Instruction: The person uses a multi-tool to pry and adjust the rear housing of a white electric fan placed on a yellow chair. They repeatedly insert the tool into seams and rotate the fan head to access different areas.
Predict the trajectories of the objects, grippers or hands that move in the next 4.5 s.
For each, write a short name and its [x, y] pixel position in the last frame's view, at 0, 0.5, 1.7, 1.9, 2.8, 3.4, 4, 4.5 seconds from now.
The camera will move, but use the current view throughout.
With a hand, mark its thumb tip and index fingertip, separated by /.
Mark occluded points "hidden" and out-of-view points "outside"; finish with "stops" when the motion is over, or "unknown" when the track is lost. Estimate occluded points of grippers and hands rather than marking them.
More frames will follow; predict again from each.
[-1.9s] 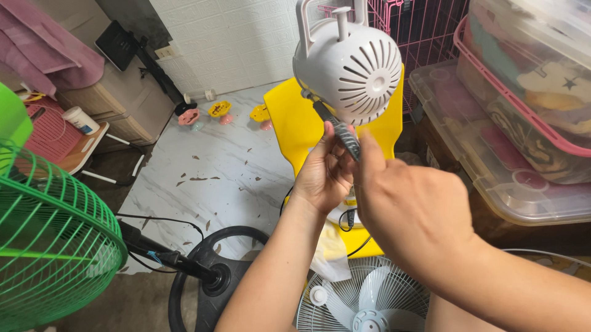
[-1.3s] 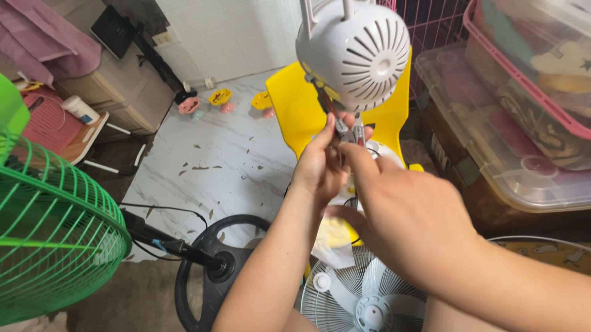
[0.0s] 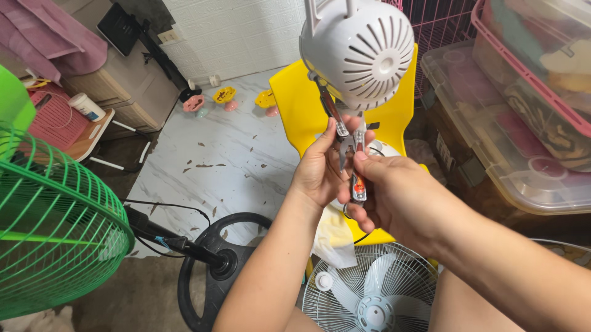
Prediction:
metal multi-tool: [350, 146] [355, 134] [352, 139] [349, 145] [337, 144] [353, 142] [338, 153] [340, 155]
right hand: [356, 153]/[343, 180] [376, 185]/[373, 158] [357, 168]/[359, 151] [359, 160]/[344, 174] [351, 184]/[355, 158] [364, 181]/[392, 173] [340, 169]/[322, 186] [350, 225]/[371, 198]

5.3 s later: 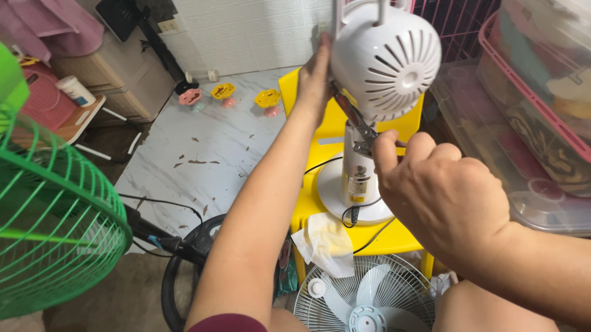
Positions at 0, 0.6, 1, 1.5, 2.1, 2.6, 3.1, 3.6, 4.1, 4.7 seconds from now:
metal multi-tool: [365, 136] [367, 154] [378, 141] [376, 131] [367, 115] [366, 141] [371, 140] [364, 110] [368, 123] [365, 137]
left hand: [324, 39]/[341, 47] [319, 42]/[338, 49] [316, 42]/[334, 49] [317, 40]/[335, 48] [315, 39]/[336, 55] [313, 40]/[334, 51] stops
right hand: [408, 165]/[407, 146] [371, 162]/[356, 184] [395, 145]/[377, 159] [406, 173]/[413, 173] [398, 159]/[399, 145] [362, 162]/[381, 169] [385, 133]/[368, 154] [394, 153]/[394, 112] [382, 152]/[402, 150] [382, 131]/[358, 146]

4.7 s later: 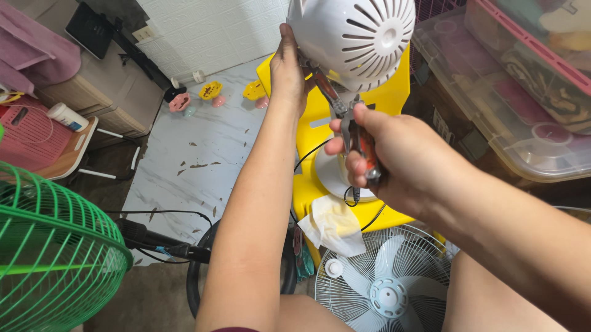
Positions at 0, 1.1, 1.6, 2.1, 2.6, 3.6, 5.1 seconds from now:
metal multi-tool: [347, 120] [340, 96] [340, 88] [340, 89] [335, 105] [338, 91] [294, 111]
left hand: [282, 29]/[308, 33] [281, 29]/[304, 32] [281, 33]/[304, 35] [281, 32]/[305, 34] [280, 34]/[307, 37] [295, 58]/[307, 53] [306, 54]/[316, 47]
right hand: [363, 110]/[342, 130] [385, 152]/[362, 99] [377, 124]/[365, 88] [382, 123]/[366, 86] [368, 147]/[355, 111] [384, 118]/[390, 110] [308, 142]/[328, 127]

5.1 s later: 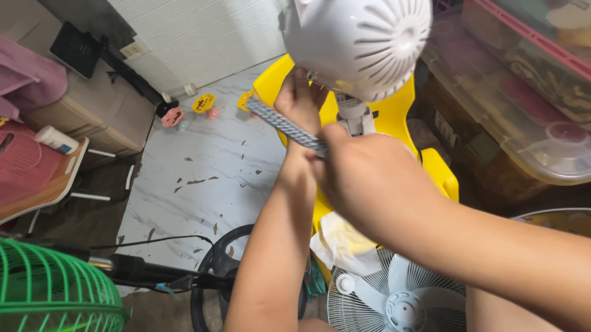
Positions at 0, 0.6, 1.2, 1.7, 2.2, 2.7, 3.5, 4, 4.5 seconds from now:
metal multi-tool: [297, 135] [333, 150] [405, 179] [377, 136] [351, 109] [346, 104] [346, 101] [350, 102] [347, 95]
left hand: [304, 70]/[313, 61] [307, 144]/[292, 121] [300, 129]/[330, 130] [280, 104]/[298, 104] [287, 79]/[297, 76] [290, 78]/[300, 73] [294, 80]/[301, 75] stops
right hand: [314, 167]/[333, 149] [349, 163]/[339, 174] [410, 173]/[392, 198] [392, 156]/[396, 155] [393, 155]/[394, 138] [393, 150]/[393, 117] [394, 142]/[385, 104] [394, 136]/[391, 99] [398, 121]/[388, 87]

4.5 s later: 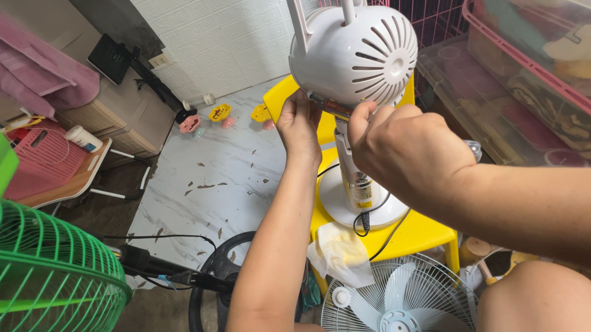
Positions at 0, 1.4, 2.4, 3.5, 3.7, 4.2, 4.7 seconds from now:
metal multi-tool: [342, 110] [350, 119] [451, 82] [564, 119] [583, 129] [554, 121] [457, 140]
white electric fan: [355, 93] [359, 96] [337, 111] [320, 122] stops
left hand: [299, 93]/[308, 90] [309, 96]/[313, 92] [339, 87]/[295, 20] [539, 149]/[536, 160] [551, 154]/[539, 162] [515, 140]/[511, 145] [375, 113]/[373, 106]
right hand: [388, 135]/[379, 104] [359, 140]/[377, 139] [468, 105]/[453, 120] [570, 134]/[555, 143] [590, 141]/[570, 149] [566, 143]/[550, 145] [478, 157]/[466, 157]

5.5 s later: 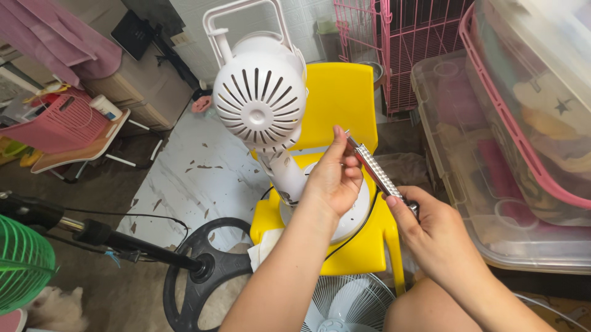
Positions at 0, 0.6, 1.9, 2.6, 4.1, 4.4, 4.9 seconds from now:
metal multi-tool: [382, 180] [379, 184] [378, 184] [370, 179] [344, 145] [344, 143] [340, 139]
small metal screw: [347, 133] [326, 172] [346, 155] [336, 152] hidden hidden hidden
left hand: [337, 128]/[348, 137] [320, 140]/[330, 144] [327, 130]/[334, 128] [320, 127]/[329, 125] [306, 97]/[314, 93] [306, 98]/[313, 93] [300, 100]/[307, 93]
right hand: [389, 199]/[391, 197] [386, 208]/[397, 196] [383, 207]/[398, 196] [376, 201]/[388, 191] [349, 166]/[358, 162] [349, 162]/[360, 159] [346, 160]/[358, 164]

